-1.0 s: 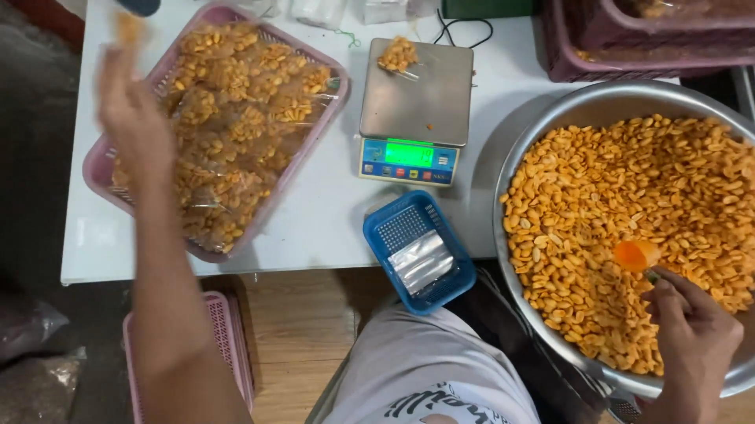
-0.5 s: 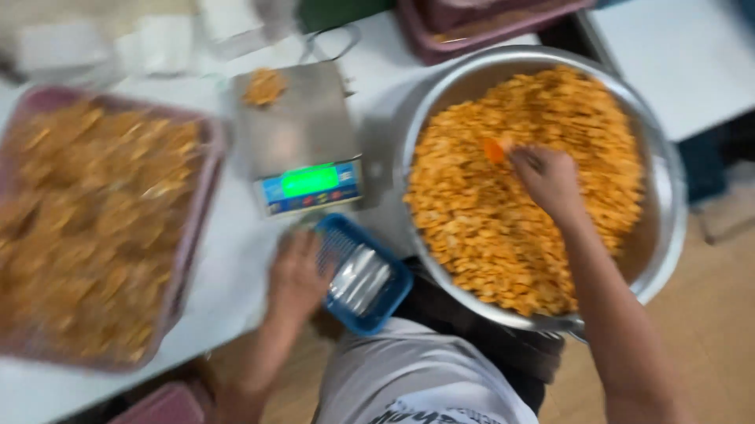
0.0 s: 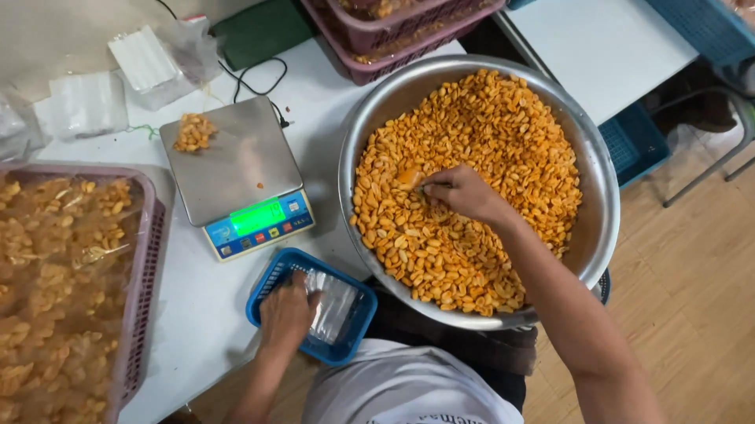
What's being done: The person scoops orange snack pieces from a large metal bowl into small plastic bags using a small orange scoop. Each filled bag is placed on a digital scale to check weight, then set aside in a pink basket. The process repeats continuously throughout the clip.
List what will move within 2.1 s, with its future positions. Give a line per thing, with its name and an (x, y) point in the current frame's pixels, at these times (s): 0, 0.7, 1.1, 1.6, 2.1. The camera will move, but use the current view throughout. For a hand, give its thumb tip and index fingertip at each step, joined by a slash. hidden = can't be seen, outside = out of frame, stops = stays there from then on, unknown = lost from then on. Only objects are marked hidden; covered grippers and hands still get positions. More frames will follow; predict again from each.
small orange scoop: (409, 179) (423, 192) (416, 182) (441, 186) (428, 198)
small clear snack bag: (193, 132) (193, 132) (193, 132) (193, 132) (169, 127)
small clear snack bag: (323, 299) (376, 218) (407, 211) (308, 147) (259, 141)
left hand: (320, 296)/(303, 288) (381, 225)/(378, 225) (420, 225)/(417, 205) (321, 149)/(321, 145) (204, 149)/(198, 131)
right hand: (427, 190)/(419, 188) (455, 187)/(441, 189) (444, 209)/(434, 198) (465, 204)/(456, 196) (449, 218)/(444, 208)

